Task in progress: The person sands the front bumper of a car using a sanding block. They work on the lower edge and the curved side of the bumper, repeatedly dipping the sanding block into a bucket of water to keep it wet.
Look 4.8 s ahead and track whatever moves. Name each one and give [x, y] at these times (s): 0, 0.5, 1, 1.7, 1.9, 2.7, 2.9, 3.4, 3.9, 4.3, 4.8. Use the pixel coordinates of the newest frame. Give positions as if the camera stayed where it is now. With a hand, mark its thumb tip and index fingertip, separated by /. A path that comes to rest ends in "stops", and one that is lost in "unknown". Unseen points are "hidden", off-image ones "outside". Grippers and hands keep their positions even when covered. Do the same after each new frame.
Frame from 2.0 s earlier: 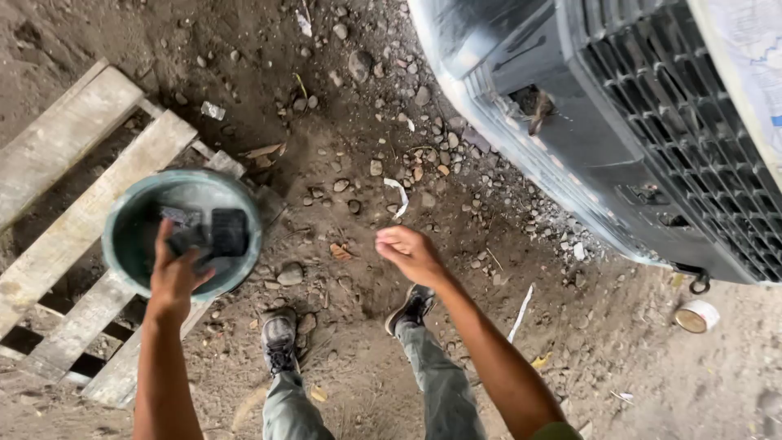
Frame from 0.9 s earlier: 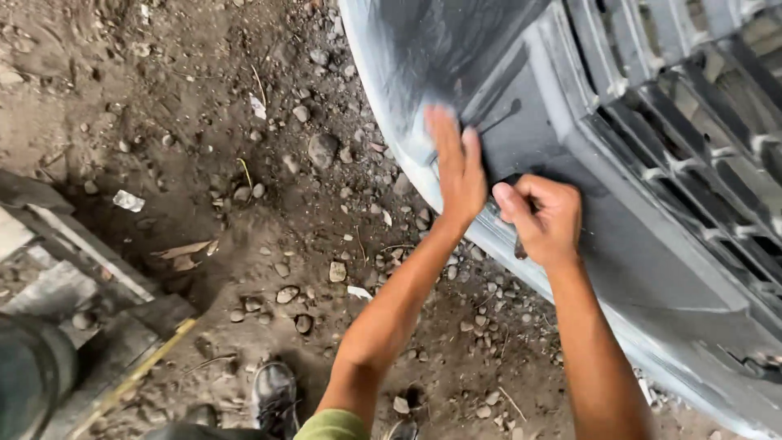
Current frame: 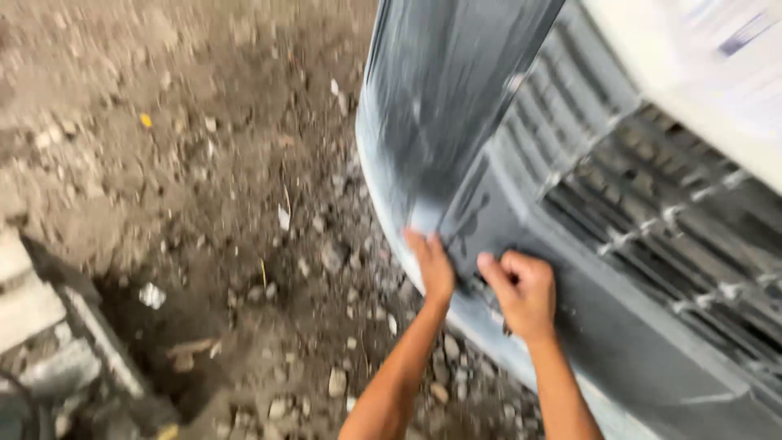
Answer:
sanding block wrapped in grey sandpaper: [426, 232] [437, 214] [431, 233] [434, 233] [431, 224] [439, 223] [443, 229] [440, 240] [446, 224] [452, 205] [444, 219]
left hand: [433, 234]/[409, 226] [455, 209]/[429, 191] [441, 223]/[419, 208] [440, 223]/[420, 215] [436, 223]/[414, 212] [445, 247]/[425, 209] [437, 230]/[418, 198] [446, 234]/[426, 203] [459, 236]/[434, 204] [459, 221]/[431, 190] [460, 231]/[429, 203]
right hand: [484, 258]/[507, 286] [494, 267]/[522, 299] [498, 263]/[523, 294] [503, 258]/[527, 291] [506, 259]/[529, 292] [517, 259]/[541, 294] [518, 262]/[541, 297] [511, 260]/[535, 294] [515, 256]/[537, 291] [515, 264]/[531, 300] [515, 252]/[532, 288]

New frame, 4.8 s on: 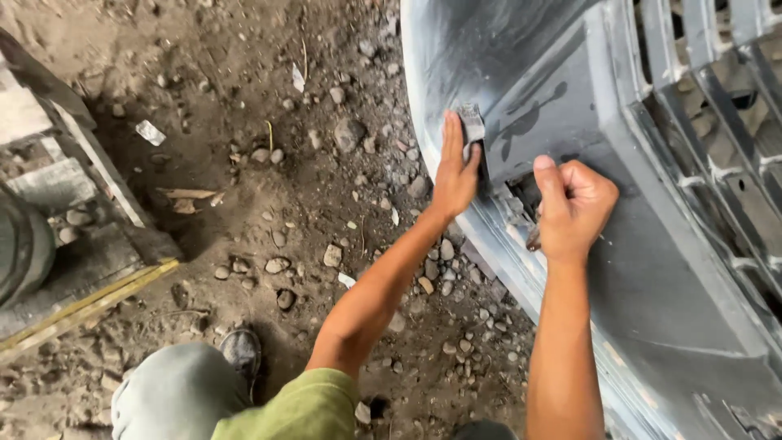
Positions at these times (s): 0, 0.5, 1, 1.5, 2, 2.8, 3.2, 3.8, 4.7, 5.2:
sanding block wrapped in grey sandpaper: [468, 128] [471, 125] [457, 139] [447, 153] [432, 127] [435, 137] [455, 128] [451, 141] [443, 138] [457, 127]
left hand: [483, 144]/[455, 108] [482, 149]/[454, 117] [470, 155]/[444, 139] [460, 162]/[432, 146] [449, 140]/[420, 125] [457, 144]/[431, 131] [463, 131]/[437, 119] [469, 147]/[439, 130] [461, 147]/[438, 136] [474, 131]/[446, 112]

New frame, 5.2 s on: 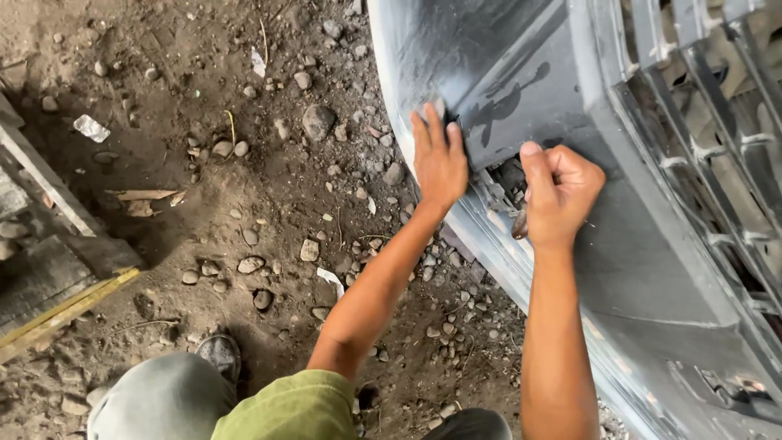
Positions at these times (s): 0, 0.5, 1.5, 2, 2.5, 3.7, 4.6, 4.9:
sanding block wrapped in grey sandpaper: [435, 119] [439, 121] [420, 131] [445, 114] [453, 103] [480, 84] [415, 161] [411, 164]
left hand: [453, 123]/[423, 102] [451, 120]/[425, 107] [448, 139]/[418, 120] [458, 130]/[443, 103] [471, 131]/[453, 96] [482, 125]/[459, 89] [422, 184]/[421, 139] [414, 189]/[423, 143]

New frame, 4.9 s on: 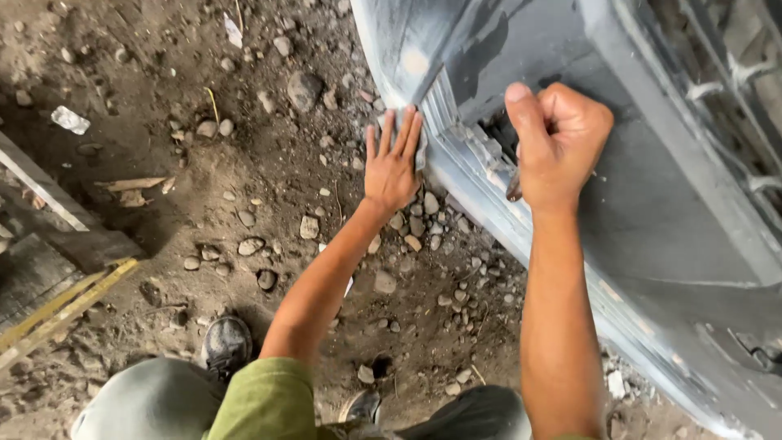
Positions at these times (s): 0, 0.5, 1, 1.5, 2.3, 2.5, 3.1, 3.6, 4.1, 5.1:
sanding block wrapped in grey sandpaper: [406, 137] [439, 187] [441, 212] [492, 235] [492, 306] [497, 310] [491, 302] [510, 217] [497, 168] [501, 162]
left hand: [413, 164]/[415, 113] [439, 209]/[460, 170] [441, 219]/[442, 190] [495, 214]/[493, 206] [515, 185]/[514, 181] [497, 190]/[502, 188] [526, 174]/[524, 178] [465, 175]/[460, 161] [424, 160]/[466, 120] [432, 158]/[474, 119]
right hand: [517, 87]/[536, 139] [530, 82]/[553, 133] [562, 76]/[580, 129] [497, 233]/[512, 236] [495, 302]/[499, 315] [501, 306]/[503, 318] [495, 305]/[497, 317] [521, 203]/[516, 206] [509, 151]/[505, 165] [511, 140]/[505, 146]

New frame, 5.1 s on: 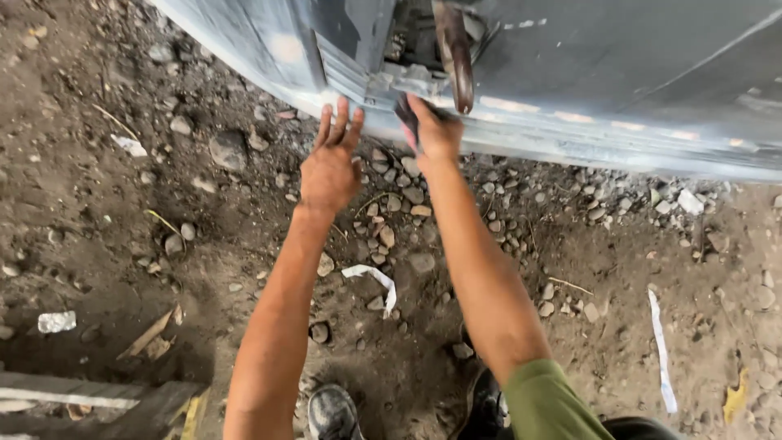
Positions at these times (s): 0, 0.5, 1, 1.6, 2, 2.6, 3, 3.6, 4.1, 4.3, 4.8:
sanding block wrapped in grey sandpaper: [418, 117] [417, 124] [394, 134] [399, 133] [433, 150] [420, 146] [452, 152] [516, 164] [535, 146] [447, 135] [480, 150]
left hand: [354, 166]/[358, 107] [349, 168]/[350, 107] [351, 182]/[344, 124] [359, 181]/[351, 119] [353, 178]/[349, 114] [350, 176]/[347, 113] [347, 172]/[351, 109] [347, 168]/[362, 106] [368, 171]/[368, 103] [372, 176]/[372, 110] [374, 183]/[381, 119]
right hand: [409, 92]/[411, 100] [410, 96]/[413, 104] [396, 109]/[402, 116] [399, 115]/[407, 118] [430, 131]/[436, 136] [415, 111]/[420, 123] [445, 144]/[452, 140] [500, 182]/[498, 142] [511, 168]/[534, 134] [450, 172]/[430, 124] [474, 166]/[479, 137]

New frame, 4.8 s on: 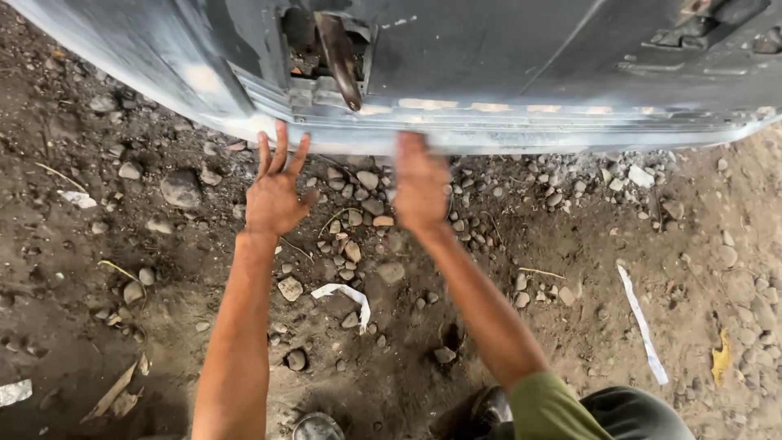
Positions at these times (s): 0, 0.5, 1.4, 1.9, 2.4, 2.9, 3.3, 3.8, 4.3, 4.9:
sanding block wrapped in grey sandpaper: [413, 147] [457, 150] [461, 148] [484, 146] [456, 155] [473, 155] [496, 147] [362, 140] [308, 139] [377, 141]
left hand: [315, 194]/[308, 131] [310, 192]/[295, 127] [313, 194]/[300, 131] [330, 198]/[311, 134] [331, 205]/[311, 138] [327, 205]/[309, 137] [321, 206]/[297, 134] [290, 194]/[270, 138] [285, 202]/[248, 156] [274, 195]/[236, 155]
right hand: [412, 163]/[409, 134] [452, 164]/[447, 134] [453, 179]/[437, 137] [462, 171]/[469, 132] [439, 184]/[448, 137] [452, 179]/[451, 142] [469, 170]/[465, 135] [358, 178]/[349, 136] [329, 167]/[302, 122] [362, 177]/[346, 137]

